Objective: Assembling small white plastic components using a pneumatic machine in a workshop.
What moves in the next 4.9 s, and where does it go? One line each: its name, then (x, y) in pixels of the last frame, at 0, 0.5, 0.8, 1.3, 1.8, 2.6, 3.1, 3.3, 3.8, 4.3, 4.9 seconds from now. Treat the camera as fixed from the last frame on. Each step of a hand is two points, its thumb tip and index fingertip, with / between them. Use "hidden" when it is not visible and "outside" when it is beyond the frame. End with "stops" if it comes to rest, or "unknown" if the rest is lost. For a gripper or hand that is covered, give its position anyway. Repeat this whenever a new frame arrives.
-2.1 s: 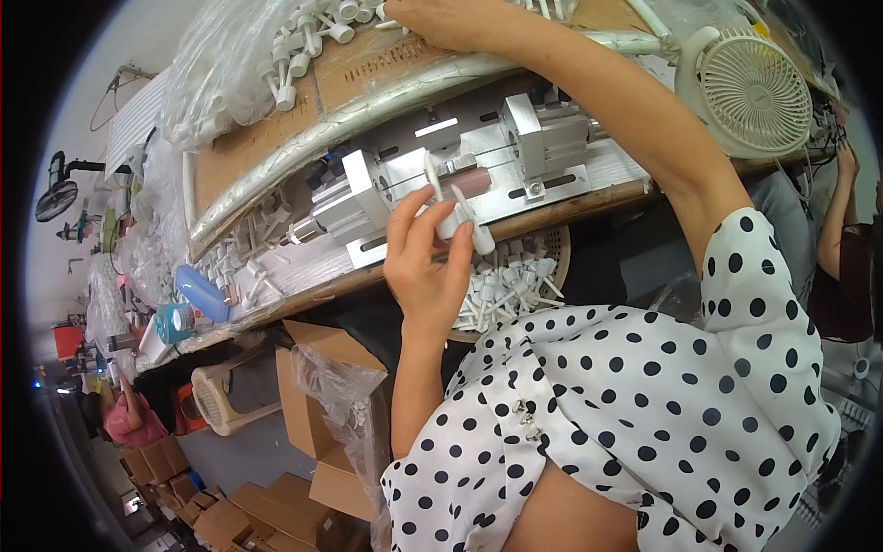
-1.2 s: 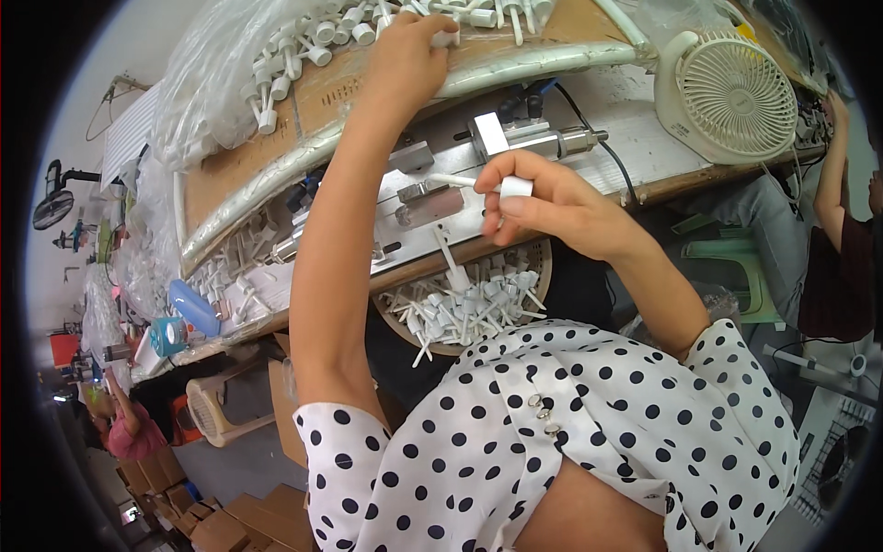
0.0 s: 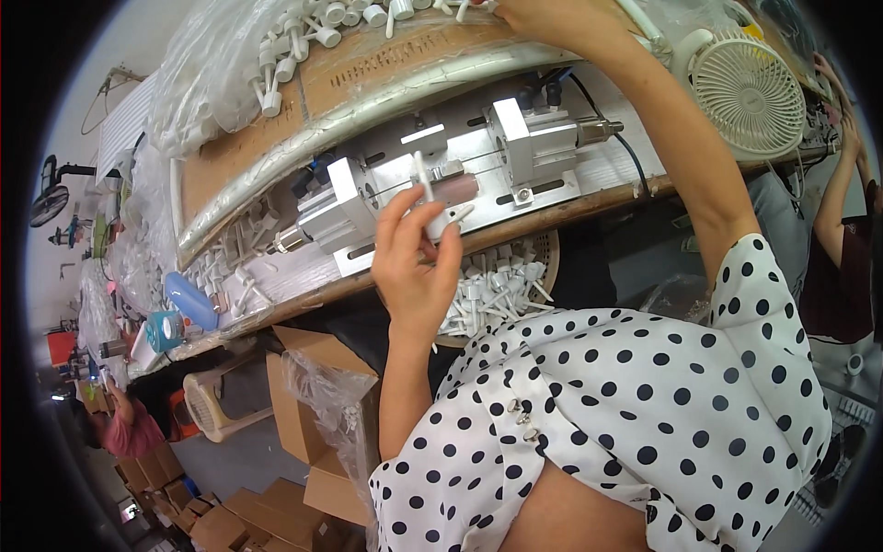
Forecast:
white plastic stemmed cap: (432, 204) (434, 167) (462, 205) hidden hidden hidden hidden hidden hidden hidden hidden
white plastic stemmed cap: (486, 6) (509, 42) (531, 80) (430, 163) (463, 205) hidden hidden hidden hidden hidden hidden
white plastic stemmed cap: hidden hidden hidden (369, 22) (419, 225) (427, 165) hidden hidden hidden hidden hidden
white plastic stemmed cap: hidden hidden hidden hidden hidden hidden (487, 204) (433, 175) (433, 192) hidden hidden
white plastic stemmed cap: hidden hidden hidden hidden hidden hidden hidden hidden (347, 48) (432, 188) (436, 178)
white plastic stemmed cap: hidden hidden hidden hidden hidden hidden (540, 34) (540, 34) (540, 34) (501, 27) (481, 165)
left hand: (443, 228)/(433, 205) (465, 219)/(456, 195) (427, 95)/(418, 74) (385, 19)/(377, 13) (428, 234)/(418, 210) (462, 209)/(454, 189) (409, 33)/(423, 23) (421, 17)/(441, 10) (355, 42)/(362, 24) (456, 214)/(442, 191) (461, 217)/(452, 196)
right hand: (489, 5)/outside (508, 58)/(500, 38) (537, 87)/(523, 74) (453, 232)/(455, 211) (503, 13)/(498, 11) outside (503, 237)/(491, 200) (457, 222)/(461, 210) (454, 211)/(439, 182) (524, 22)/(508, 14) (489, 199)/(480, 164)

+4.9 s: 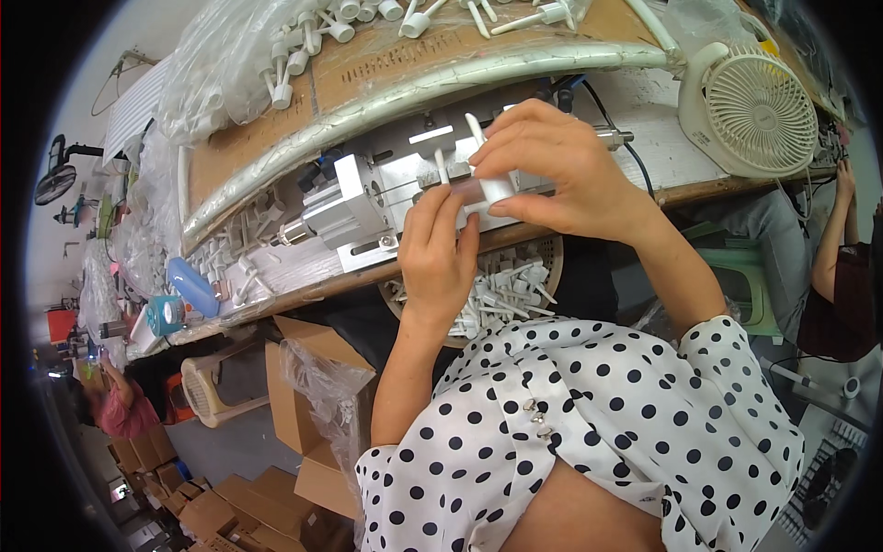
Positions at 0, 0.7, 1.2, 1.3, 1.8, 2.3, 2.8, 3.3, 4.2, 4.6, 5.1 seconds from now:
white plastic stemmed cap: (490, 168) (457, 215) hidden hidden hidden hidden hidden hidden hidden hidden hidden
round beige basket of white parts: (494, 290) (494, 290) (494, 290) (494, 290) (473, 291) (467, 293) stops
clear plastic bag of white parts: (221, 66) (221, 66) (221, 66) (221, 66) (221, 66) (221, 66) (221, 66) (221, 66) (249, 12) (244, 12) (244, 25)
left hand: (468, 217)/(460, 196) (470, 334)/(449, 306) (460, 276)/(436, 251) (461, 277)/(437, 254) (431, 341)/(408, 324) (426, 344)/(406, 331) (408, 330)/(400, 316) (333, 49)/(337, 36) outside/(301, 5) outside (334, 1)/(326, 4)
right hand: (496, 201)/(489, 166) (472, 239)/(467, 220) (494, 301)/(488, 282) (498, 291)/(489, 271) (546, 213)/(545, 194) (527, 309)/(522, 315) (574, 284)/(572, 271) outside outside outside (415, 9)/outside

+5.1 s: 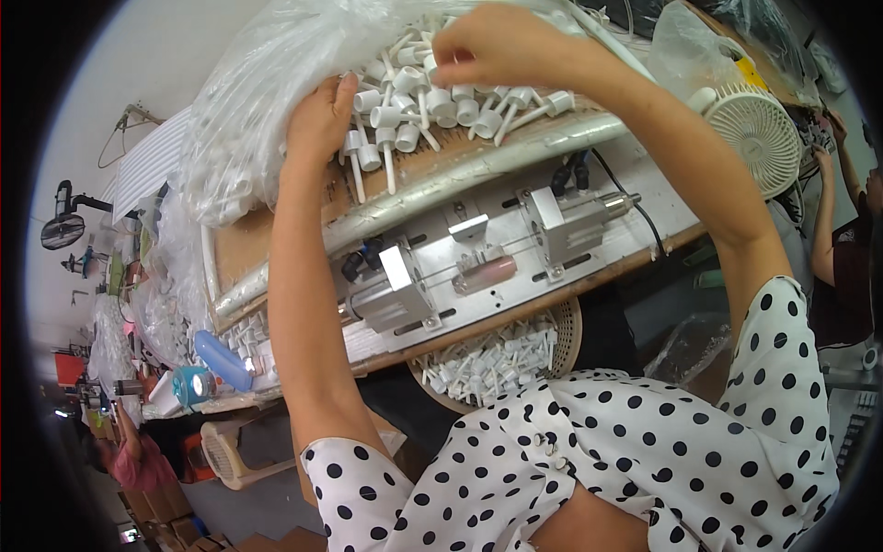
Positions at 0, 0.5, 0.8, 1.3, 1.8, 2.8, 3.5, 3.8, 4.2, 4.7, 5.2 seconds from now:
clear plastic bag of white parts: (269, 103) (261, 151) stops
white plastic stemmed cap: (435, 66) (515, 71) (534, 255) (477, 243) (488, 278) hidden hidden hidden hidden hidden hidden
white plastic stemmed cap: hidden (353, 103) (372, 121) (403, 273) (450, 318) (494, 283) hidden hidden hidden hidden hidden
white plastic stemmed cap: hidden hidden hidden hidden hidden (555, 238) (471, 241) (495, 310) hidden hidden hidden
white plastic stemmed cap: hidden hidden hidden hidden hidden hidden (355, 176) (391, 162) (399, 239) (480, 266) hidden
white plastic stemmed cap: hidden hidden hidden hidden hidden (525, 119) (525, 119) (517, 105) (582, 132) (570, 226) (501, 277)
white plastic stemmed cap: hidden hidden hidden hidden hidden hidden hidden hidden hidden (428, 154) (406, 155)
left hand: (352, 78)/(341, 79) (374, 93)/(363, 77) (380, 125)/(374, 104) (380, 278)/(387, 266) (454, 339)/(438, 312) (473, 238)/(462, 222) (396, 170)/(387, 167) (389, 145)/(387, 138) (404, 258)/(391, 238) (501, 286)/(492, 271) (387, 148)/(401, 133)
right hand: (438, 93)/(459, 67) (520, 81)/(509, 78) (546, 274)/(535, 246) (497, 291)/(500, 285) (512, 175)/(493, 155) (567, 260)/(562, 235) (499, 305)/(495, 277) (533, 104)/(529, 97) (583, 144)/(562, 123) (568, 259)/(569, 222) (508, 318)/(505, 288)

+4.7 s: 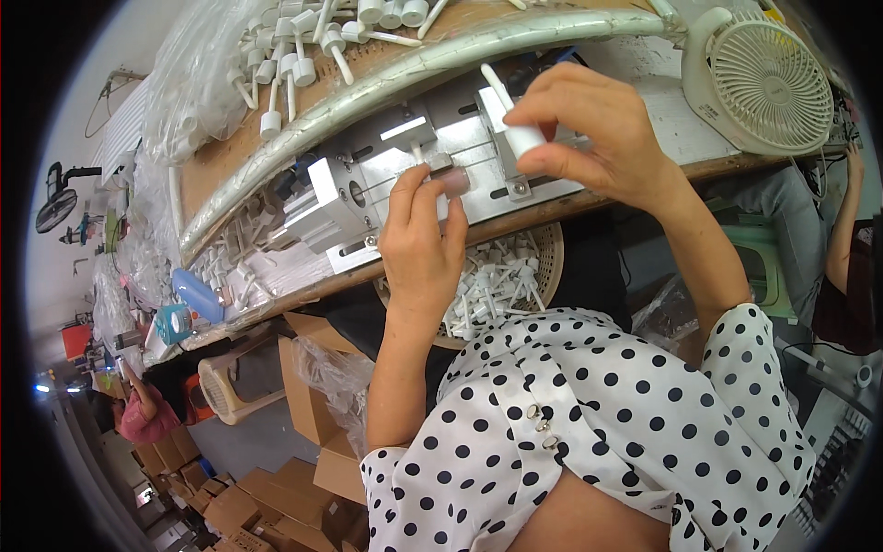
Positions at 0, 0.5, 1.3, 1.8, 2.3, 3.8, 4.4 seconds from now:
white plastic stemmed cap: (515, 121) (437, 186) (479, 254) hidden hidden hidden hidden
white plastic stemmed cap: (335, 51) (343, 61) (408, 202) (419, 155) hidden hidden hidden
white plastic stemmed cap: hidden hidden (351, 28) (477, 69) (423, 157) hidden hidden
white plastic stemmed cap: hidden hidden hidden hidden hidden (421, 153) (472, 256)
white plastic stemmed cap: hidden hidden hidden hidden hidden outside (421, 169)
left hand: (454, 200)/(442, 182) (331, 58)/(346, 41) (438, 213)/(424, 190) (467, 203)/(453, 180) (310, 52)/(305, 46) (457, 200)/(448, 180) (277, 109)/(270, 101)
right hand: (518, 165)/(521, 120) (451, 236)/(444, 199) (383, 30)/(380, 29) (489, 102)/(446, 60) (447, 229)/(434, 200) (484, 7)/outside (452, 225)/(453, 201)

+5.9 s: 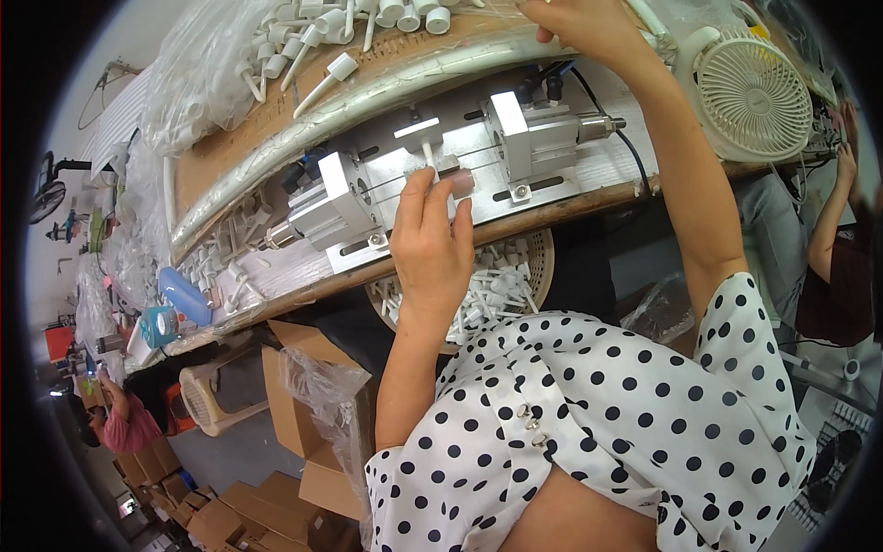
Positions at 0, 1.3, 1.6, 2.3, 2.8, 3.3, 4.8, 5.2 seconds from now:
white plastic stemmed cap: hidden (576, 161) (577, 169) (439, 180) (452, 191) hidden hidden hidden
white plastic stemmed cap: (330, 79) (330, 79) (330, 79) (335, 51) (333, 162) (432, 170) hidden hidden
white plastic stemmed cap: hidden hidden hidden hidden hidden (421, 6) (450, 194) hidden
white plastic stemmed cap: hidden hidden hidden hidden hidden hidden (371, 168) (428, 160)
left hand: (459, 201)/(448, 181) (467, 198)/(454, 179) (465, 199)/(454, 179) (352, 47)/(326, 60) (348, 195)/(326, 157) (457, 219)/(446, 189) (376, 196)/(362, 166) (459, 206)/(454, 185)
right hand: (522, 4)/outside (571, 182)/(557, 138) (580, 204)/(566, 155) (462, 220)/(441, 199) (464, 140)/(449, 114) (446, 10)/(457, 4) (424, 36)/(422, 14) (448, 21)/(446, 11)

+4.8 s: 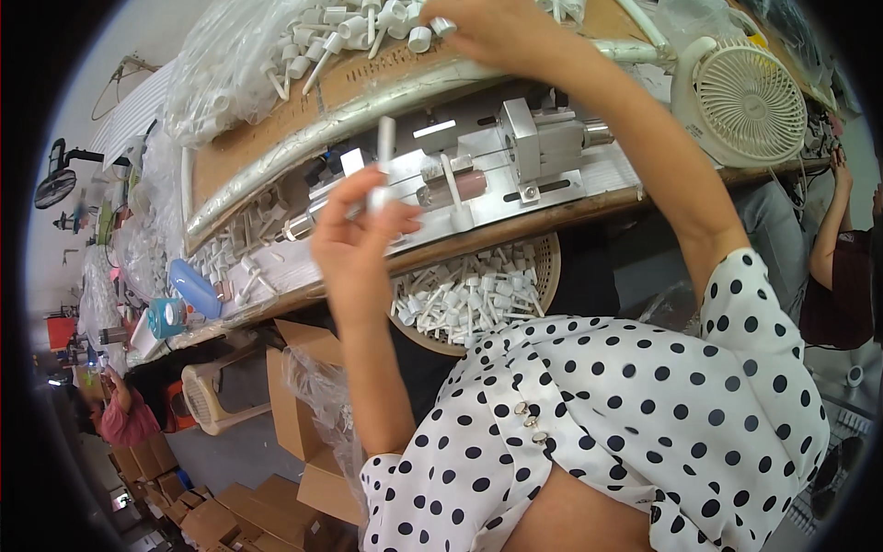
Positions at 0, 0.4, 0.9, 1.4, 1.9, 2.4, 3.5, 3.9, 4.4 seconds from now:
white plastic stemmed cap: (382, 172) (436, 168) (451, 226) hidden hidden hidden hidden hidden hidden
white plastic stemmed cap: (441, 25) (442, 33) (455, 196) (432, 164) hidden hidden hidden hidden hidden
white plastic stemmed cap: hidden hidden (367, 45) (328, 82) (442, 198) (447, 198) hidden hidden hidden
white plastic stemmed cap: hidden hidden hidden (420, 40) (411, 42) (495, 127) (484, 259) hidden hidden
white plastic stemmed cap: hidden hidden hidden hidden hidden hidden (417, 193) (433, 167) (483, 258)
white plastic stemmed cap: hidden hidden hidden hidden hidden hidden (391, 19) (435, 37) (454, 197)
left hand: (386, 201)/(373, 172) (465, 213)/(460, 193) (387, 41)/(370, 29) (320, 70)/(329, 69) (451, 216)/(443, 200) (451, 185)/(439, 167) (436, 204)/(419, 189) (468, 207)/(458, 194) (367, 45)/(369, 30)
right hand: (432, 50)/(430, 29) (454, 36)/(452, 26) (481, 206)/(466, 188) (459, 215)/(455, 206) (422, 40)/(424, 29) (505, 147)/(490, 115) (410, 33)/(409, 17) (450, 44)/(441, 32) (472, 218)/(460, 198)

